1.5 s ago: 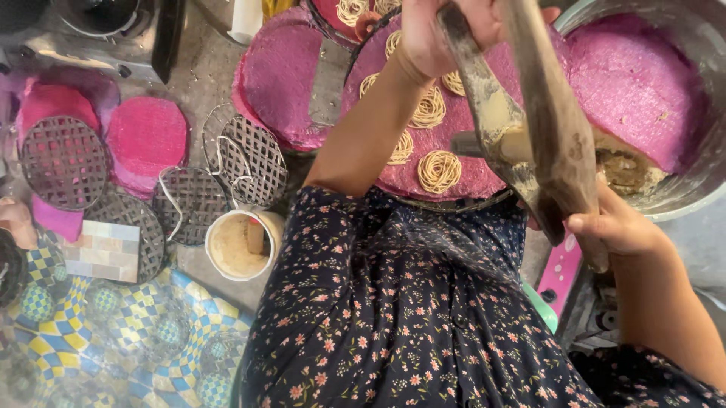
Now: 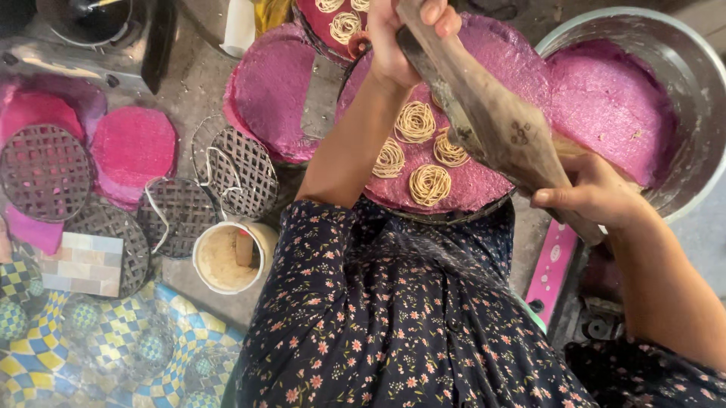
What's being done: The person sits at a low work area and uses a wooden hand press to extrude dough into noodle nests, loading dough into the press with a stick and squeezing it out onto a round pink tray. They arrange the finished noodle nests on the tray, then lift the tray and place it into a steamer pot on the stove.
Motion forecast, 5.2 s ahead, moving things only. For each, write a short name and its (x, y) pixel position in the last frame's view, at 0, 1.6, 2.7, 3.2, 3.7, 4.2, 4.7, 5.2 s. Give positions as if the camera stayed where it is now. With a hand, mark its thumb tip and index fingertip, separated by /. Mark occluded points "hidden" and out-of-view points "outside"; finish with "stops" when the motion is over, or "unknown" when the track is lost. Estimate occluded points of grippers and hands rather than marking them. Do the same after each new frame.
wooden press handle with plunger: (510, 130) (557, 156) (555, 158) (541, 193) (535, 175) (595, 149) (537, 99) (524, 101)
wooden press handle with metal barrel: (474, 134) (510, 161) (517, 165) (504, 188) (506, 182) (551, 149) (502, 112) (495, 113)
left hand: outside/(421, 15) outside/(516, 26) (475, 11)/(479, 48) (454, 27)/(498, 53) (509, 144)/(507, 168) (524, 72)/(526, 53) outside outside
right hand: (543, 203)/(537, 179) (596, 226)/(544, 227) (581, 222)/(583, 219) (563, 248)/(553, 237) (562, 238)/(555, 227) (611, 220)/(585, 213) (571, 153)/(548, 170) (559, 151)/(541, 155)

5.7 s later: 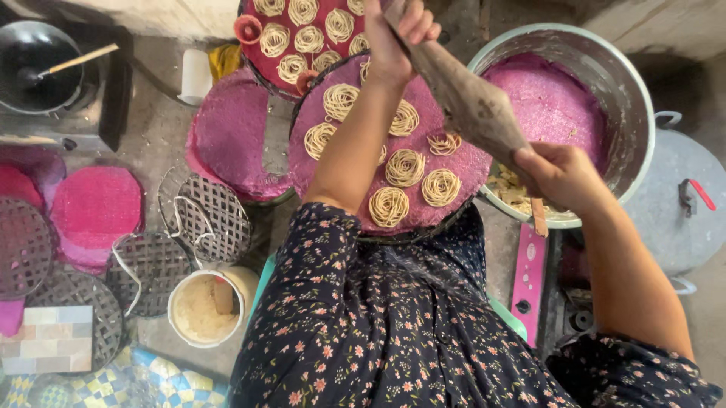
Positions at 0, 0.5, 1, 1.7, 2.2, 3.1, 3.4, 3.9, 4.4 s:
wooden press handle with plunger: (482, 109) (491, 112) (499, 146) (511, 119) (548, 106) (400, 91) (391, 109) (317, 126) (248, 171)
wooden press handle with metal barrel: (459, 125) (468, 127) (476, 156) (489, 128) (518, 115) (426, 117) (421, 134) (341, 138) (274, 189)
round tray with purple-pink mat and noodle nests: (390, 143) (390, 143) (390, 143) (390, 143) (390, 143) (390, 143) (390, 143) (390, 143) (415, 127)
left hand: outside outside/(397, 5) (379, 9)/(439, 8) (481, 81)/(491, 119) (454, 128)/(446, 84) (422, 89)/(458, 103) (419, 108)/(454, 112) (375, 146)/(391, 113) (300, 191)/(307, 163)
right hand: (526, 156)/(523, 163) (531, 156)/(532, 146) (538, 191)/(540, 179) (543, 172)/(538, 159) (566, 169)/(555, 167) (451, 166)/(465, 143) (446, 178)/(459, 156) (540, 143)/(562, 131) (504, 121)/(495, 118)

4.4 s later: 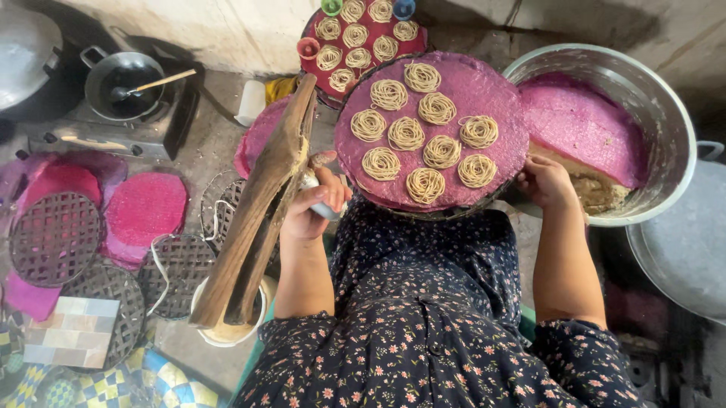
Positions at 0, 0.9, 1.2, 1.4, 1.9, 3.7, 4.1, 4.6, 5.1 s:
wooden press handle with plunger: (276, 168) (298, 173) (297, 172) (297, 175) (313, 176) hidden (556, 182) (530, 221) (529, 225)
wooden press handle with metal barrel: (297, 187) (320, 192) (318, 193) (318, 194) (334, 194) (513, 197) (442, 159) (479, 184) (483, 194)
wooden dough spatula stick: (575, 211) (575, 211) (575, 211) (575, 211) (575, 211) (575, 211) (575, 211) (668, 214) (651, 217)
left hand: (320, 190)/(330, 167) (345, 199)/(358, 167) (341, 203)/(353, 169) (339, 204)/(352, 170) (354, 206)/(368, 172) (521, 209)/(542, 179) (499, 186)/(498, 148) (498, 207)/(511, 172) (502, 217)/(516, 186)
right hand: (523, 154)/(514, 152) (466, 232)/(465, 220) (509, 202)/(505, 192) (502, 212)/(502, 198) (437, 228)/(441, 215) unknown

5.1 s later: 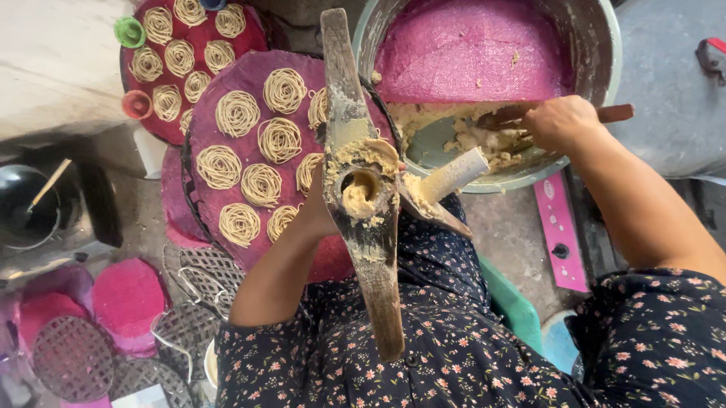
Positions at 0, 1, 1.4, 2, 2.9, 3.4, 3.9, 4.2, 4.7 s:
wooden press handle with plunger: (420, 197) (423, 188) (415, 195) (414, 191) (442, 165) (445, 159) (443, 161) (448, 155) (439, 153)
wooden press handle with metal barrel: (361, 187) (365, 176) (352, 183) (363, 155) (447, 103) (445, 93) (430, 96) (443, 89) (425, 81)
wooden dough spatula stick: (550, 116) (545, 132) (516, 140) (569, 135) (562, 155) (506, 126) (514, 81) (510, 115) (501, 115)
left hand: (390, 203)/(391, 160) (394, 190)/(393, 146) (384, 200)/(383, 154) (386, 174)/(378, 138) (441, 118)/(435, 102) (442, 114)/(433, 102) (430, 112)/(422, 95) (439, 111)/(428, 95) (422, 97)/(416, 89)
right hand: (542, 128)/(543, 133) (532, 141)/(532, 141) (500, 150)/(486, 149) (571, 138)/(569, 128) (501, 108)/(485, 99) (576, 34)/(588, 22) (572, 33)/(585, 28) (577, 48)/(599, 32) (562, 49)/(578, 37)

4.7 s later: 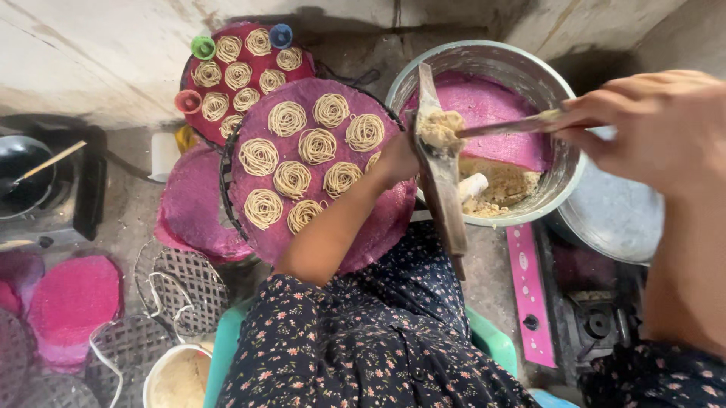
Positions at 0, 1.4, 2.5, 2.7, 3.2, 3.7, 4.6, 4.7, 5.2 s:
wooden press handle with plunger: (439, 206) (445, 207) (449, 201) (456, 201) (458, 209) (449, 209) (426, 201) (430, 213) (442, 176)
wooden press handle with metal barrel: (437, 145) (442, 146) (451, 149) (454, 139) (447, 131) (442, 137) (347, 116) (348, 129) (347, 193)
wooden dough spatula stick: (533, 124) (528, 137) (496, 173) (523, 160) (515, 178) (507, 186) (529, 193) (412, 148) (412, 148)
left hand: (432, 157)/(428, 151) (436, 159)/(434, 153) (443, 156)/(442, 145) (449, 149)/(445, 139) (445, 149)/(441, 140) (446, 149)/(441, 142) (381, 154)/(396, 116) (380, 167)/(397, 124) (359, 205)/(358, 172)
right hand: (554, 128)/(566, 122) (563, 130)/(581, 118) (505, 181)/(510, 180) (531, 168)/(543, 165) (515, 179)/(527, 175) (510, 188)/(521, 184) (493, 193)/(481, 184) (493, 202)/(441, 197) (419, 222)/(457, 128)

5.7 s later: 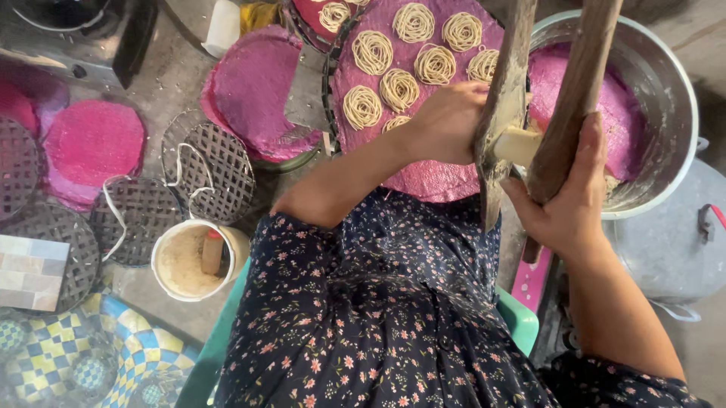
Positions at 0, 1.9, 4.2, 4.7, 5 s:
wooden press handle with plunger: (558, 147) (507, 153) (537, 148) (533, 155) (550, 159)
wooden press handle with metal barrel: (499, 136) (462, 156) (500, 158) (491, 155) (508, 159)
left hand: (487, 148)/(501, 121) outside/(420, 36) unknown
right hand: (505, 183)/(601, 115) (547, 243)/(533, 217) (563, 205)/(539, 202) (552, 227)/(546, 219) (566, 233)/(570, 220)

